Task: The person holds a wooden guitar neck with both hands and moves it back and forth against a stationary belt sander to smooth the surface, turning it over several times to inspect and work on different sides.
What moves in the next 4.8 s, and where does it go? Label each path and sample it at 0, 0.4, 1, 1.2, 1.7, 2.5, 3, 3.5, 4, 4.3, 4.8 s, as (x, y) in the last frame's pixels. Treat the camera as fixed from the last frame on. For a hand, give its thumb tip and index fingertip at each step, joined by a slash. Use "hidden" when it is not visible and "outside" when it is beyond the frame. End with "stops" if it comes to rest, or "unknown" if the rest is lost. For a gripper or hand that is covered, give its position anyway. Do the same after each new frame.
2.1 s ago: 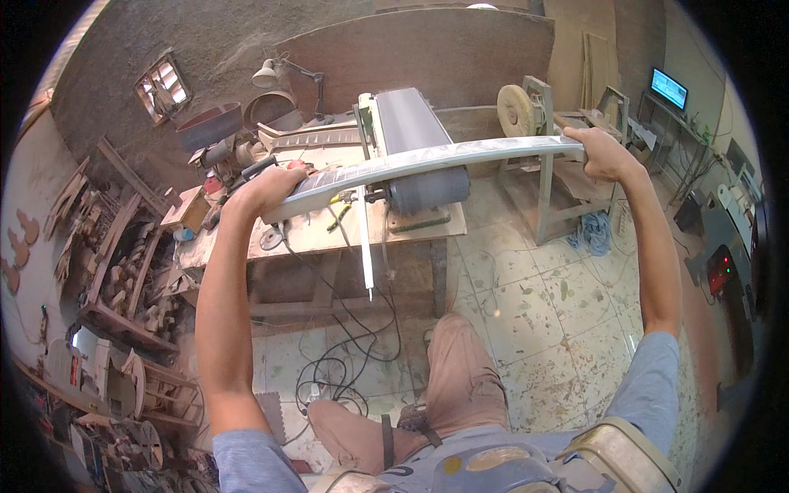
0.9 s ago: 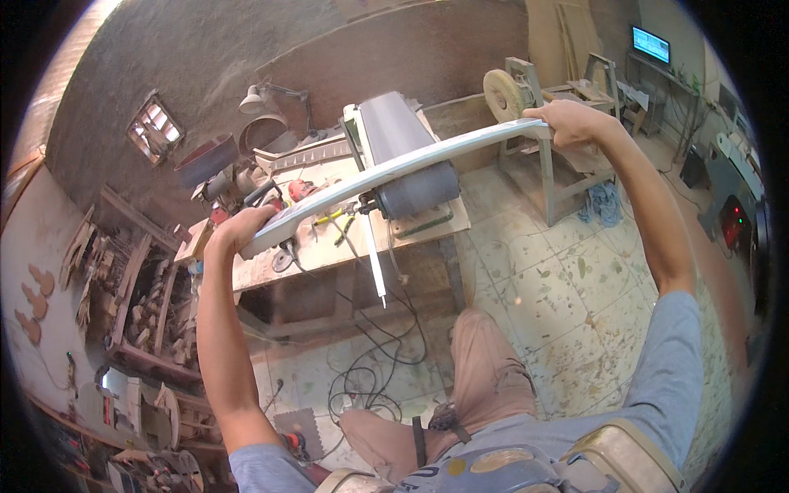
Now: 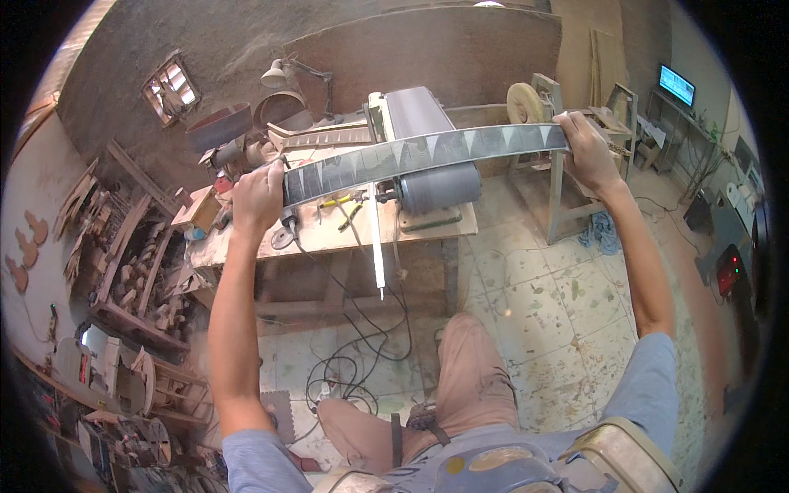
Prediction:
wooden guitar neck with triangular inlays: (438, 149) (434, 159) (449, 145) (450, 145) (417, 164) (422, 160) (425, 145) (386, 158) (378, 166) (375, 160) (375, 170)
left hand: (273, 168)/(276, 171) (288, 193)/(292, 195) (280, 154)/(280, 160) (286, 161)/(282, 167) (262, 206)/(273, 219) (285, 191)/(281, 198) (270, 163)/(267, 171) (240, 187)/(239, 194) (235, 200)/(237, 206) (231, 180)/(231, 189) (243, 186)/(240, 208)
right hand: (570, 140)/(559, 118) (587, 161)/(568, 148) (577, 137)/(572, 112) (576, 141)/(567, 116) (610, 177)/(589, 158) (578, 157)/(558, 143) (546, 142)/(539, 117) (523, 156)/(508, 130) (525, 166)/(504, 146) (508, 146)/(497, 124) (530, 170)/(507, 153)

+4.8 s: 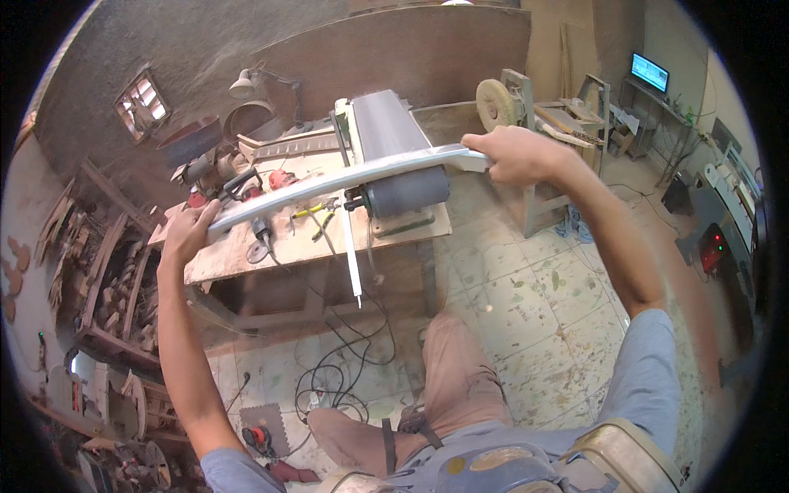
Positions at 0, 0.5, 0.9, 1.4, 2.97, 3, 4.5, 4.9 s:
wooden guitar neck with triangular inlays: (345, 177) (309, 198) (223, 318) (194, 289) (201, 289) (199, 294) (216, 183) (300, 142)
left hand: (214, 201)/(213, 223) (170, 306)/(164, 296) (144, 276)/(165, 245) (167, 232)/(184, 222) (185, 319)/(216, 289) (184, 321)/(216, 290) (188, 151)/(205, 140) (204, 123)/(227, 116)
right hand: (503, 168)/(479, 152) (495, 248)/(464, 238) (326, 405)/(322, 386) (241, 394)/(264, 413) (498, 285)/(359, 272) (505, 272)/(361, 275) (324, 461)/(281, 260) (473, 254)/(421, 167)

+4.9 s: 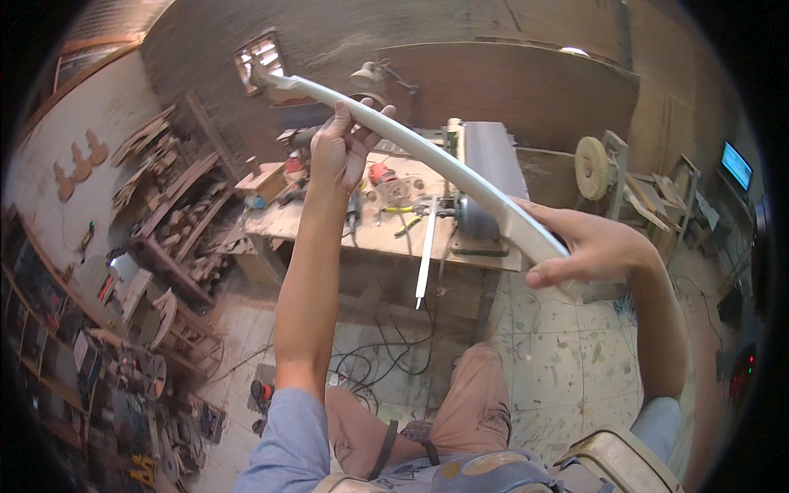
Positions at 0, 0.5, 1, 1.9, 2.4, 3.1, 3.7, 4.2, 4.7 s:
wooden guitar neck with triangular inlays: (419, 148) (499, 149) (493, 152) (448, 152) (527, 152) (466, 149) (462, 149) (523, 152) (491, 151)
left hand: (337, 103)/(357, 104) (402, 126)/(417, 133) (408, 143)/(421, 141) (361, 154)/(372, 145) (459, 148)/(465, 145) (380, 152)/(387, 146) (375, 151)/(383, 145) (454, 146)/(463, 141) (403, 155)/(423, 184)
right hand: (532, 281)/(511, 200) (611, 188)/(597, 162) (598, 176)/(585, 151) (555, 172)/(547, 151) (625, 181)/(614, 156) (573, 160)/(565, 147) (571, 169)/(559, 146) (626, 180)/(613, 153) (602, 175)/(591, 153)

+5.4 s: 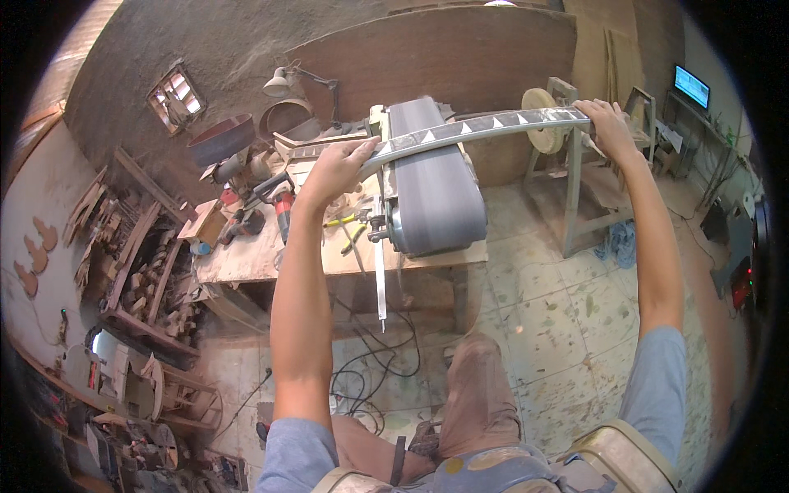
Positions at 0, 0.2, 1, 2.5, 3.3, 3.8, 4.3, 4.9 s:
wooden guitar neck with triangular inlays: (462, 129) (447, 131) (386, 146) (425, 135) (359, 157) (457, 129) (462, 128) (426, 134)
left hand: (375, 143)/(374, 145) (351, 153)/(355, 147) (283, 176)/(291, 176) (330, 159)/(329, 162) (253, 191)/(264, 187) (363, 145)/(361, 155) (371, 144)/(367, 147) (331, 160)/(332, 157)
right hand: (599, 124)/(579, 101) (583, 121)/(564, 99) (529, 131)/(508, 111) (562, 120)/(543, 101) (507, 141)/(479, 118) (597, 135)/(577, 107) (594, 131)/(579, 104) (563, 120)/(545, 100)

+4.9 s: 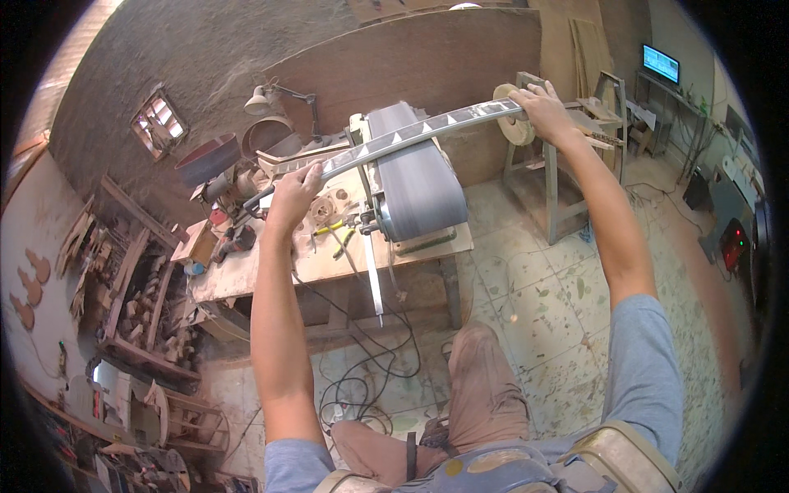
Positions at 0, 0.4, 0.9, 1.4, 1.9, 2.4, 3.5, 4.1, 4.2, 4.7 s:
wooden guitar neck with triangular inlays: (404, 136) (378, 144) (360, 151) (345, 157) (406, 134) (372, 146) (444, 125) (368, 151) (358, 155) (308, 156)
left hand: (319, 167)/(318, 165) (294, 178)/(295, 179) (272, 188)/(278, 193) (256, 192)/(263, 189) (314, 160)/(310, 171) (283, 179)/(285, 180) (354, 148)/(354, 153) (281, 189)/(282, 186) (276, 198)/(273, 193) (270, 275)/(268, 273)
right hand: (531, 109)/(513, 93) (510, 109)/(494, 98) (487, 113)/(477, 107) (479, 134)/(466, 119) (535, 118)/(518, 101) (503, 122)/(488, 107) (563, 118)/(543, 93) (497, 116)/(485, 106) (485, 119)/(476, 110) (470, 30)/(461, 7)

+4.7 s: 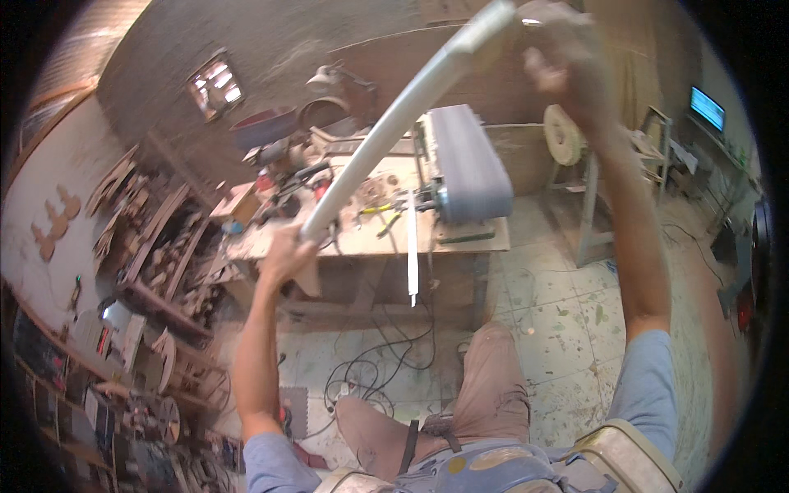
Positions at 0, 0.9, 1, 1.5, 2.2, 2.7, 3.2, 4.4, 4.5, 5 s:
wooden guitar neck with triangular inlays: (385, 133) (435, 164) (443, 175) (490, 141) (448, 138) (422, 142) (432, 141) (469, 136) stops
left hand: (321, 236)/(318, 235) (375, 100)/(407, 113) (348, 72)/(371, 83) (360, 86)/(379, 92) (356, 144)/(369, 137) (332, 151)/(347, 144) (342, 152)/(356, 145) (391, 146)/(392, 139) stops
right hand: (537, 53)/(533, 32) (503, 325)/(481, 264) (524, 318)/(502, 258) (586, 209)/(574, 180) (549, 147)/(532, 124) (520, 139)/(512, 131) (537, 143)/(524, 127) (574, 148)/(556, 122) (580, 148)/(562, 123) (572, 143)/(560, 124)

